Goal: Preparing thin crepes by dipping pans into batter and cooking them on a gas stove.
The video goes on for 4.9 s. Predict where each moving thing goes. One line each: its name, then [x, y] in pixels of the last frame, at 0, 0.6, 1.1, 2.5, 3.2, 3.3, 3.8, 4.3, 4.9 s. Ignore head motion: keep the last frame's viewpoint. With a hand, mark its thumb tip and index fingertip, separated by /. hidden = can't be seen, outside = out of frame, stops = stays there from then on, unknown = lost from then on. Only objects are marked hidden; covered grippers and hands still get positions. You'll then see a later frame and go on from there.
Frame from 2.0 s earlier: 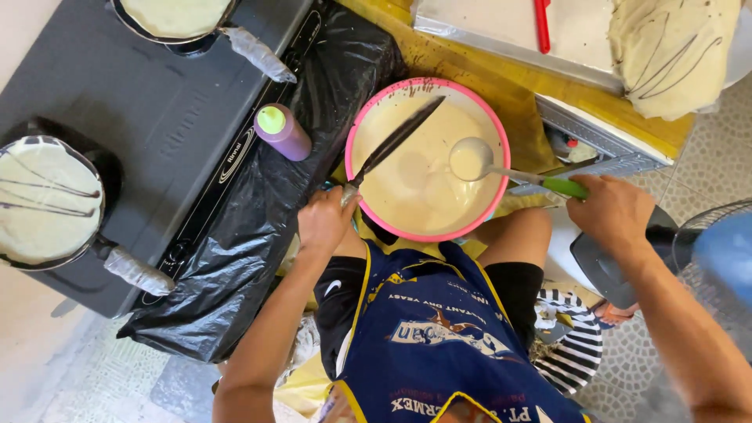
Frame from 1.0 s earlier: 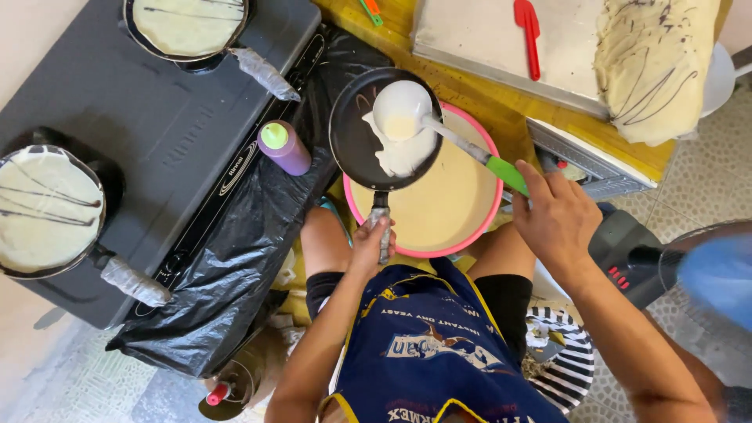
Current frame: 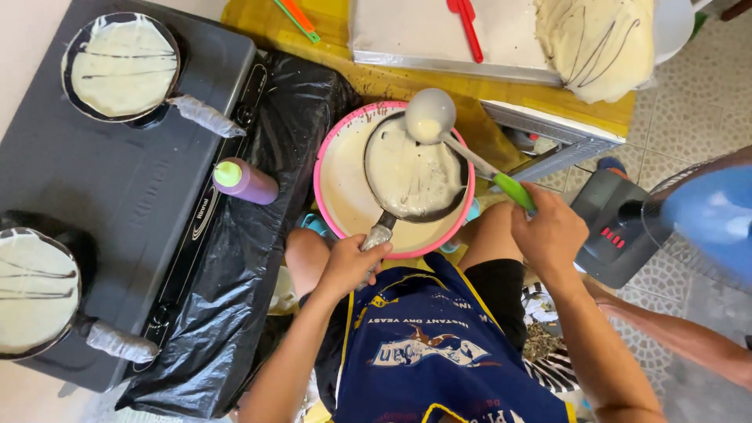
black frying pan with wrapped handle: [415, 167] [420, 162] [426, 168] [386, 166] [281, 67] [223, 61] [131, 76] [129, 88] [129, 88]
black frying pan with wrapped handle: [122, 67] [122, 67] [122, 67] [122, 67] [90, 38] outside [423, 18] outside outside
ladle with green handle: [474, 157] [483, 167] [460, 162] [449, 228] [465, 229] stops
thin crepe with chocolate lines: [122, 67] [122, 67] [122, 67] [122, 67] [94, 39] outside [424, 19] outside outside
left hand: [390, 245]/[381, 255] [398, 252]/[391, 260] [400, 256]/[394, 268] [344, 239]/[330, 231] [305, 155]/[313, 169] [266, 125]/[278, 137] [193, 107]/[214, 109] [344, 193]/[378, 198] [413, 157]/[398, 144]
right hand: [518, 207]/[523, 185] [539, 217]/[541, 186] [509, 208]/[510, 184] [452, 233]/[451, 222] [177, 86]/[182, 100] [215, 54]/[211, 70] [518, 95]/[484, 101] outside [529, 14]/[521, 25]

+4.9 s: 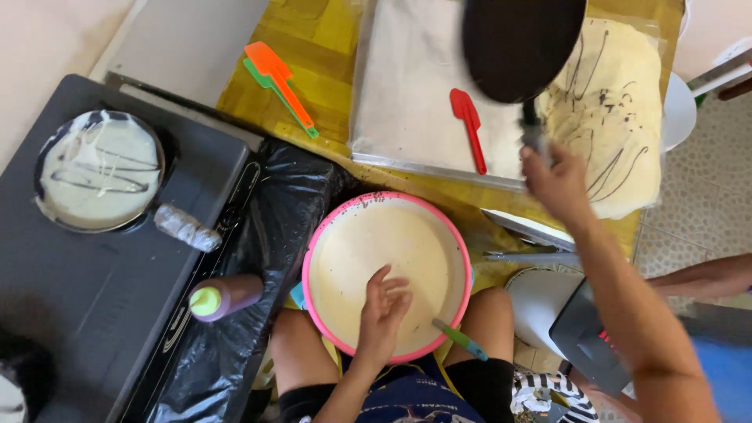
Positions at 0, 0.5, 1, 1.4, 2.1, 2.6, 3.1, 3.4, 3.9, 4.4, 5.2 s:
black frying pan with wrapped handle: [521, 35] [19, 413] [305, 333] [371, 323] outside [313, 329] [346, 303] [340, 289] [310, 285] [315, 262] [395, 317]
ladle with green handle: [454, 335] [454, 335] [454, 335] [454, 335] [446, 332] [441, 329] [477, 308] [447, 321] [401, 301] [390, 333] [464, 309]
purple squeeze bottle with green cap: [226, 296] [222, 296] [383, 345] [452, 323] [225, 300] [208, 310] stops
left hand: [403, 296]/[389, 269] outside [321, 415]/outside [375, 401]/[365, 412] outside outside [320, 371]/[296, 383] [320, 355]/[306, 364] [310, 345]/[318, 363] [351, 347]/[355, 359] [374, 398]/[363, 408]
right hand: [533, 154]/[524, 159] [222, 333]/[231, 265] [359, 375]/[367, 315] [434, 353]/[455, 320] [216, 327]/[228, 276] [467, 335]/[470, 334] [531, 323]/[528, 313] [513, 348]/[513, 322] [473, 338]/[464, 318] [474, 373]/[460, 354] [514, 364]/[517, 342]

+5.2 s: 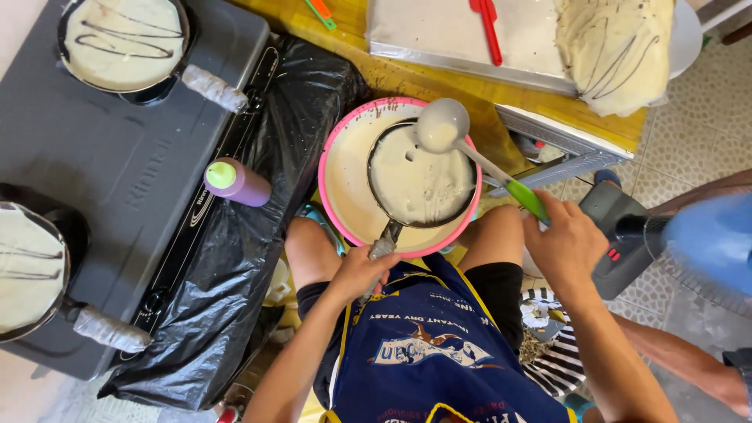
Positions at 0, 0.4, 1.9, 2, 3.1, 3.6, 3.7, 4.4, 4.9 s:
black frying pan with wrapped handle: [423, 173] [428, 170] [386, 167] [367, 177] [16, 255] [13, 259] [13, 260] [8, 266] [8, 266]
black frying pan with wrapped handle: [21, 270] [21, 270] [21, 270] [21, 270] [350, 96] outside outside outside [109, 270]
ladle with green handle: [488, 167] [485, 163] [467, 240] stops
thin crepe with chocolate lines: [21, 270] [21, 270] [21, 270] [21, 270] [332, 101] outside outside outside hidden
left hand: [400, 256]/[389, 269] [404, 259]/[396, 271] [347, 255]/[336, 260] [309, 283]/[301, 280] [93, 308]/[125, 298] unknown
right hand: [532, 216]/[537, 193] [528, 216]/[534, 191] [371, 263]/[369, 252] [293, 284]/[285, 271] [458, 193]/[412, 178] [636, 34]/[650, 17] [634, 33]/outside [488, 72]/[455, 105] [249, 223]/[267, 156]

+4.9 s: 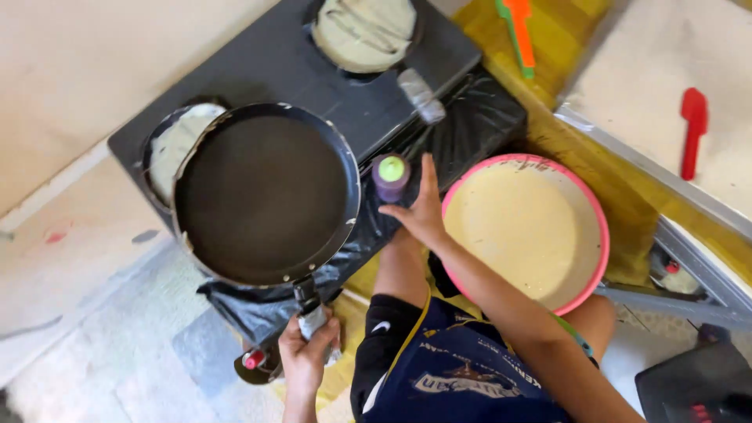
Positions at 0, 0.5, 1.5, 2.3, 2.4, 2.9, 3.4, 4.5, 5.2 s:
black frying pan with wrapped handle: [266, 194] [437, 218] [387, 177] [481, 224] [487, 226] [493, 205] [502, 194] [538, 240] [588, 238]
ladle with green handle: [572, 334] [572, 334] [572, 334] [554, 300] [564, 288] [619, 286] [585, 243] [606, 263] [697, 264]
purple squeeze bottle with green cap: [391, 179] [513, 265] [506, 183] [380, 178] stops
left hand: [338, 321]/[331, 324] [415, 309]/[404, 320] [385, 299]/[379, 314] [437, 300]/[421, 311] [444, 290]/[424, 301] [441, 260]/[419, 256] [465, 249]/[453, 265] [502, 273]/[487, 287] [522, 332]/[513, 332]
right hand: [383, 208]/[425, 160] [480, 277]/[507, 235] [481, 194]/[516, 155] [575, 311]/[578, 309] [589, 302]/[586, 299] [688, 330]/[678, 305] [644, 302]/[641, 277] [650, 329]/[660, 299] outside/[744, 302]

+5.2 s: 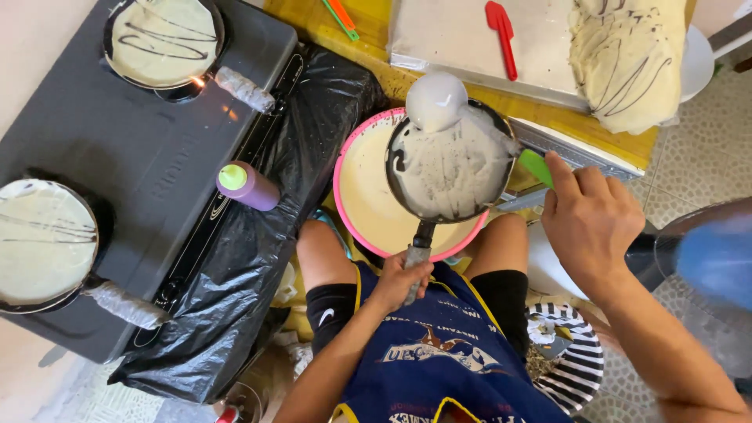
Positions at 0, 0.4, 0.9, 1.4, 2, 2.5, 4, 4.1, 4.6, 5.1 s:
black frying pan with wrapped handle: [163, 39] [163, 39] [163, 39] [163, 39] [163, 39] [136, 17] outside outside [287, 67] [121, 236]
black frying pan with wrapped handle: [451, 160] [454, 152] [429, 165] [416, 162] [399, 155] [358, 98] [168, 47] stops
ladle with green handle: [499, 141] [465, 149] [495, 144] [469, 224] [478, 238] stops
thin crepe with looping chocolate zigzag: [163, 39] [163, 39] [163, 39] [163, 39] [163, 39] [146, 22] [625, 18] outside stops
left hand: [432, 265]/[426, 269] [428, 262]/[420, 265] [393, 244]/[388, 255] [351, 231]/[343, 221] [374, 230]/[361, 225] [356, 192]/[356, 208] [335, 226]/[362, 230] [361, 220]/[375, 223] [396, 197]/[366, 176] [231, 323]/[224, 328]
right hand: [571, 180]/[550, 157] [553, 194]/[525, 166] [553, 189]/[555, 164] [506, 242]/[494, 235] [464, 248]/[462, 228] [216, 71]/[221, 89] [670, 65]/[699, 22] [658, 53]/[685, 10] [397, 152]/[364, 186] [237, 205]/[244, 158]

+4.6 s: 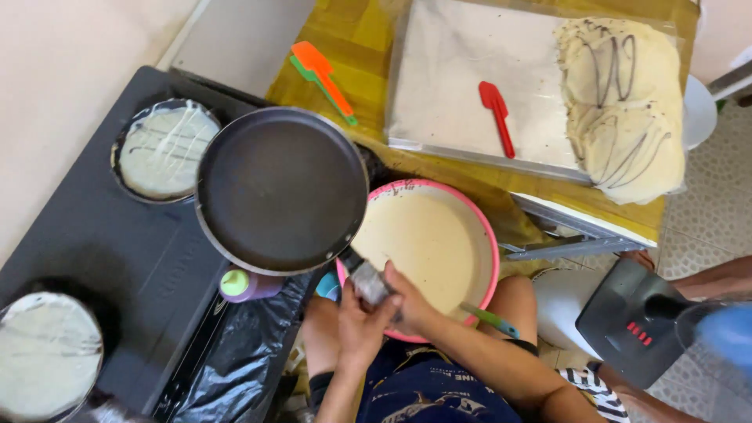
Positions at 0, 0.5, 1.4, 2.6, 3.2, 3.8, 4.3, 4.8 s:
black frying pan with wrapped handle: [282, 190] [128, 357] [355, 299] [198, 233] hidden hidden hidden hidden
purple squeeze bottle with green cap: [250, 284] [247, 276] [461, 306] [298, 233] stops
thin crepe with looping chocolate zigzag: [611, 71] [611, 71] [611, 71] [611, 71] [610, 86] [618, 62] [608, 61] [602, 67]
left hand: [394, 300]/[365, 273] outside [373, 379]/[365, 382] [374, 311]/[333, 288] [575, 81]/[573, 61] [598, 44]/[589, 36] [580, 99]/[582, 94] [574, 103]/[578, 107]
right hand: [393, 259]/[362, 291] [238, 301]/[246, 252] [426, 323]/[441, 273] [524, 168]/[524, 162] [628, 56]/[631, 56] [642, 36]/[645, 26] [644, 83]/[654, 94] [617, 109]/[617, 106]

